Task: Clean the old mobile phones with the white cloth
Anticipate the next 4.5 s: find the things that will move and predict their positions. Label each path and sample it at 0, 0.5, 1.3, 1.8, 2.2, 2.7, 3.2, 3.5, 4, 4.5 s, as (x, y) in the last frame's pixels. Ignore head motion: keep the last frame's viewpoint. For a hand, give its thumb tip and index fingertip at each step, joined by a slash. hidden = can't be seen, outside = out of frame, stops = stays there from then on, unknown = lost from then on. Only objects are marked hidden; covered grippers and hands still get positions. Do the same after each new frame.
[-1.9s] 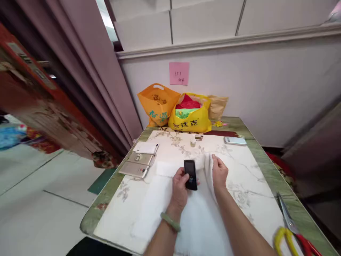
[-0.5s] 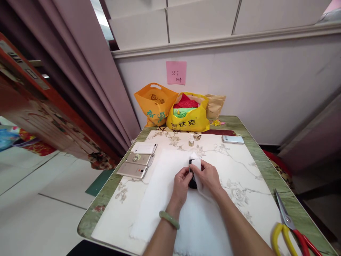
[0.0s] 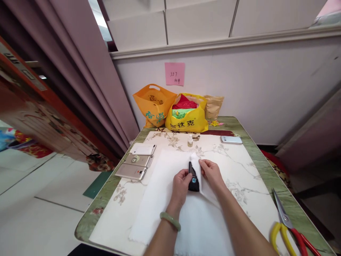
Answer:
black mobile phone: (193, 178) (193, 178) (194, 180) (195, 178) (188, 170) (189, 173) (186, 171) (179, 167) (180, 167) (187, 170)
left hand: (193, 174)/(194, 174) (193, 174)/(193, 172) (195, 175)/(197, 174) (195, 175)/(196, 174) (186, 170)/(185, 168) (187, 170)/(188, 170) (184, 169)/(183, 168) (184, 171)/(182, 166) (186, 170)/(184, 166) (186, 171)/(185, 167)
right hand: (200, 159)/(199, 167) (194, 167)/(198, 172) (194, 164)/(196, 170) (199, 159)/(202, 172) (200, 161)/(201, 170) (192, 168)/(197, 175) (206, 160)/(201, 168) (188, 173)/(189, 162) (189, 171)/(191, 168) (193, 164)/(195, 173)

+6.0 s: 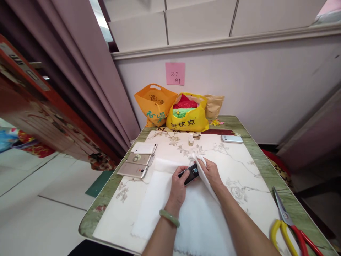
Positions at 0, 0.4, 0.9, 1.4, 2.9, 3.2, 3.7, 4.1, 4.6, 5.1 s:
black mobile phone: (189, 174) (189, 171) (184, 167) (182, 164) (191, 173) (191, 173) (190, 175) (192, 174) (189, 175) (192, 168)
left hand: (188, 170)/(188, 169) (185, 169)/(186, 168) (183, 169)/(180, 164) (181, 167)/(177, 162) (194, 176)/(194, 171) (195, 176)/(194, 171) (195, 176)/(194, 171) (195, 176)/(194, 171) (192, 175)/(192, 169) (191, 173)/(189, 167)
right hand: (198, 161)/(197, 166) (203, 158)/(198, 157) (212, 158)/(209, 154) (210, 157)/(208, 157) (200, 159)/(202, 167) (200, 161)/(201, 166) (197, 164)/(199, 166) (200, 160)/(202, 168) (197, 163)/(198, 165) (210, 153)/(206, 163)

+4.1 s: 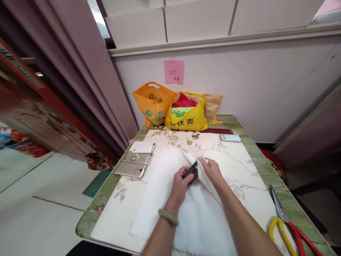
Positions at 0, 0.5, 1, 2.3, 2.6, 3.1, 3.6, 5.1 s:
black mobile phone: (191, 174) (188, 174) (191, 167) (191, 171) (183, 178) (187, 171) (187, 170) (182, 176)
left hand: (194, 175)/(193, 170) (192, 174)/(191, 168) (190, 172)/(188, 166) (194, 172)/(188, 172) (194, 180)/(185, 168) (192, 178)/(183, 171) (192, 178)/(183, 170) (190, 182)/(184, 173)
right hand: (199, 159)/(201, 167) (196, 162)/(197, 164) (209, 152)/(205, 162) (212, 151)/(211, 155) (193, 170)/(192, 163) (196, 165)/(196, 165) (197, 164)/(196, 165) (189, 168)/(185, 166)

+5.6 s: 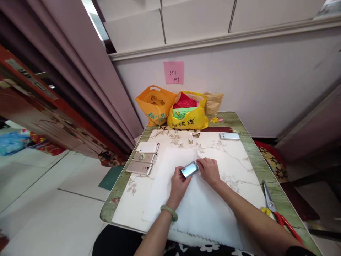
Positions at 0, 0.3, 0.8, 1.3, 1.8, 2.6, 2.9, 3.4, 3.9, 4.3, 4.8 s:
black mobile phone: (189, 169) (189, 169) (188, 170) (184, 172) (189, 168) (187, 173) (183, 178) (196, 176) (188, 171) (188, 172) (183, 174)
left hand: (190, 177)/(184, 170) (191, 177)/(184, 170) (192, 178)/(184, 171) (192, 179)/(185, 171) (188, 177)/(184, 168) (186, 177)/(186, 173) (187, 177)/(187, 176) (199, 185)/(192, 176) (189, 178)/(184, 172) (190, 180)/(184, 167) (189, 179)/(184, 169)
right hand: (197, 164)/(195, 163) (198, 165)/(196, 165) (198, 165)/(196, 166) (190, 172)/(187, 171) (199, 166)/(199, 159) (197, 169)/(191, 165) (192, 174)/(187, 170) (210, 164)/(209, 162) (210, 161)/(206, 158) (197, 164)/(194, 159) (191, 170)/(188, 168)

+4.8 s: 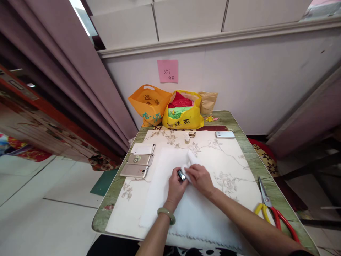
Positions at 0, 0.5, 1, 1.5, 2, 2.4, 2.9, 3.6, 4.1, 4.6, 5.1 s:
right hand: (190, 170)/(187, 168) (192, 168)/(188, 166) (198, 167)/(193, 163) (189, 177)/(189, 165) (193, 175)/(192, 160) (185, 191)/(185, 170) (186, 194)/(185, 170) (187, 182)/(188, 164) (189, 179)/(190, 164) (186, 181)/(184, 166) (194, 175)/(194, 161)

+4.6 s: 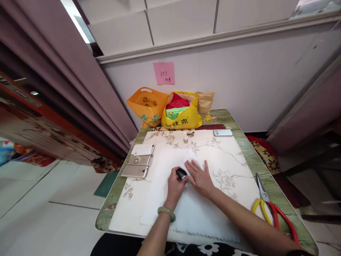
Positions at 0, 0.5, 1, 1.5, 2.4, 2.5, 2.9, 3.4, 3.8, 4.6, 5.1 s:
right hand: (183, 179)/(182, 165) (192, 174)/(192, 160) (202, 166)/(200, 166) (186, 181)/(179, 173) (194, 172)/(193, 159) (192, 173)/(193, 159) (200, 165)/(196, 164) (189, 173)/(185, 164) (189, 178)/(184, 168) (190, 173)/(183, 166) (187, 185)/(181, 167)

